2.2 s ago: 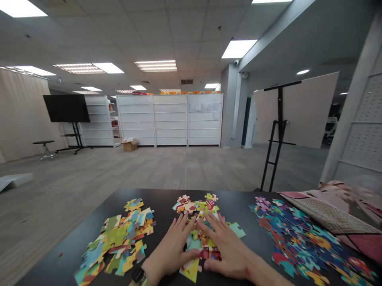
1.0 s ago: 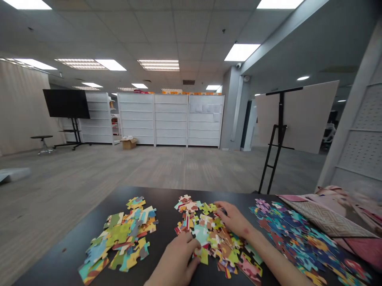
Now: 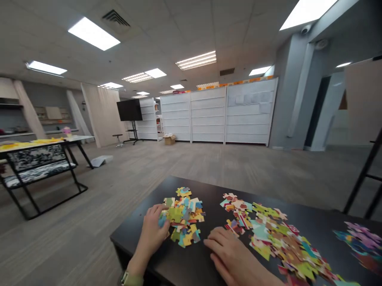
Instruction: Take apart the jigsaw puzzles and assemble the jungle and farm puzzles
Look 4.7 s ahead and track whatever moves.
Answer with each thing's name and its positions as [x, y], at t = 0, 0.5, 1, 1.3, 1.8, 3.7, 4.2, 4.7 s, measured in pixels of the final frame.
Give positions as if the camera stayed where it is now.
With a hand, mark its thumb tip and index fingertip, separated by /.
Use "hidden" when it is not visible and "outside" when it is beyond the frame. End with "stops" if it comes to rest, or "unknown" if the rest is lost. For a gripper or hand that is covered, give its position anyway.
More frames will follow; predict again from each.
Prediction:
left hand: [169, 221]/[173, 213] [172, 233]/[175, 215] [163, 247]/[173, 222] [160, 241]/[171, 223] [169, 261]/[182, 257] unknown
right hand: [216, 252]/[205, 244] [201, 245]/[192, 235] [209, 236]/[194, 230] [211, 240]/[196, 243] [201, 247]/[187, 237] [212, 208]/[204, 215] [203, 218]/[205, 220] [204, 220]/[212, 220]

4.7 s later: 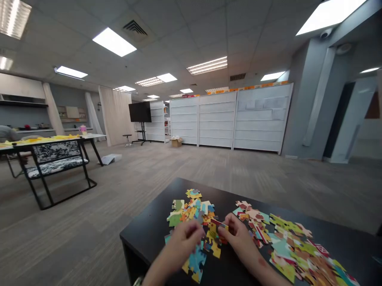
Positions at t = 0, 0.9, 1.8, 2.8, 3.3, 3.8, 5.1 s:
orange and olive green puzzle piece: [221, 227] [213, 228] [221, 223] [221, 227] [233, 231] [237, 254] [238, 260]
orange and yellow edge puzzle piece: hidden [176, 202] [199, 215] [205, 222] [224, 251] [238, 269] outside
left hand: [206, 242]/[207, 236] [176, 207]/[170, 204] [201, 223]/[192, 212] [204, 229]/[193, 220] [206, 247]/[200, 213] [179, 251]/[184, 230] [212, 232]/[209, 235]
right hand: [218, 228]/[226, 228] [217, 230]/[214, 218] [221, 224]/[222, 217] [217, 230]/[225, 229] [231, 243]/[229, 221] [246, 273]/[234, 235] [247, 272]/[237, 270]

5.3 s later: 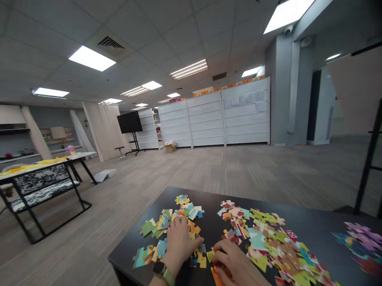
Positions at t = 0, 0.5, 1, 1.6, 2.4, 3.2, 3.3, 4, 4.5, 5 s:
pile of yellow and teal jungle puzzle pieces: [170, 224] [172, 223] [169, 223] [167, 226] [163, 230] stops
orange puzzle piece with yellow spikes: hidden hidden hidden hidden [173, 204] [169, 212] [179, 231] [212, 283] outside outside
left hand: [199, 240]/[188, 224] [193, 249]/[193, 219] [188, 239]/[191, 231] [182, 216]/[180, 210] [173, 199]/[172, 195] [171, 204]/[171, 201] [178, 219]/[179, 216] [186, 260]/[191, 251] outside outside
right hand: [223, 270]/[214, 270] [224, 273]/[215, 269] [224, 271]/[214, 269] [221, 262]/[213, 265] [223, 267]/[217, 269] [226, 261]/[214, 258] [230, 258]/[215, 248] [210, 270]/[210, 265] outside/[210, 269] outside/[206, 264]

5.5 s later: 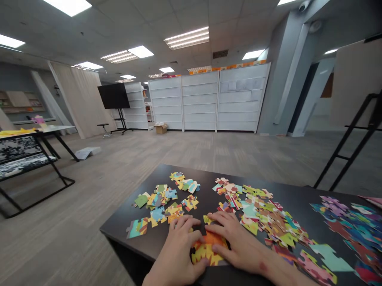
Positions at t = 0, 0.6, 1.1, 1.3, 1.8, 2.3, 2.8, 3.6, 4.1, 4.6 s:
yellow puzzle piece with grass tuft: hidden hidden hidden hidden [183, 184] [179, 183] [186, 185] [186, 232] [193, 215] [197, 219]
teal corner puzzle piece: [137, 228] [137, 228] [140, 225] [141, 224] [143, 221] hidden hidden [140, 221] stops
left hand: [202, 258]/[205, 242] [178, 220]/[183, 214] [155, 202]/[157, 196] [148, 207]/[149, 202] [147, 195]/[152, 193] [156, 215]/[163, 205] [156, 212]/[162, 208] [184, 239]/[188, 223] [192, 215]/[191, 209] [192, 221]/[193, 213]
right hand: [213, 249]/[204, 230] [217, 240]/[207, 227] [217, 238]/[207, 225] [219, 241]/[208, 226] [191, 192]/[191, 179] [175, 182]/[179, 184] [184, 182]/[185, 179] [215, 217]/[212, 222] [227, 221]/[214, 212] [224, 228]/[211, 222]

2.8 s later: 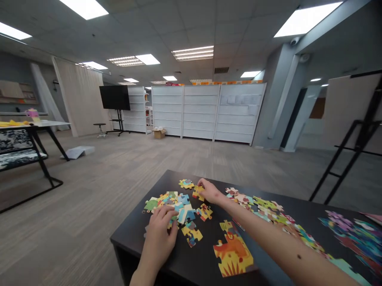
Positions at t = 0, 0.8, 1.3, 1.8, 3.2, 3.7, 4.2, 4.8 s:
yellow puzzle piece with grass tuft: [199, 193] [208, 243] [213, 225] [216, 230] [205, 243] [204, 236] [205, 235] [198, 238]
left hand: [175, 221]/[180, 217] [206, 251]/[208, 234] [212, 226]/[209, 219] [211, 232]/[211, 223] [211, 253]/[210, 234] [208, 242]/[208, 227] [204, 245]/[207, 220] [179, 245]/[189, 216]
right hand: [197, 190]/[197, 187] [238, 228]/[234, 234] [247, 233]/[233, 223] [245, 240]/[232, 234] [236, 233]/[229, 236] [236, 234]/[228, 236] stops

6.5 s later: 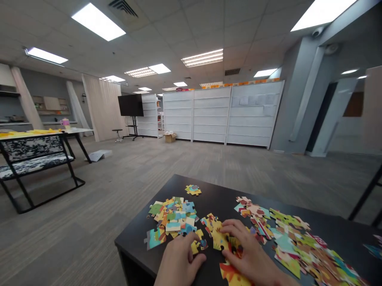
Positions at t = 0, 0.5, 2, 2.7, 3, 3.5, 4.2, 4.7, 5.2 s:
yellow puzzle piece with grass tuft: [219, 236] [219, 244] [210, 248] stops
yellow puzzle piece with blue figure: [198, 242] [200, 247] [198, 244] [201, 247] [202, 245] [206, 247] stops
yellow, red and white puzzle piece: [209, 222] [209, 222] [210, 217] [195, 226] stops
left hand: [197, 257]/[199, 245] [193, 261]/[198, 253] [188, 252]/[199, 241] [192, 253]/[192, 238] [194, 252]/[201, 242] [204, 253]/[206, 243] [191, 243]/[194, 222] [169, 235]/[172, 218] [172, 234]/[175, 218]
right hand: [230, 251]/[221, 237] [227, 260]/[221, 251] [215, 227]/[205, 213] [191, 219]/[197, 217] [191, 217]/[196, 215] [202, 197]/[195, 192] [194, 215]/[191, 205] [191, 200]/[192, 197] [180, 200]/[181, 197]

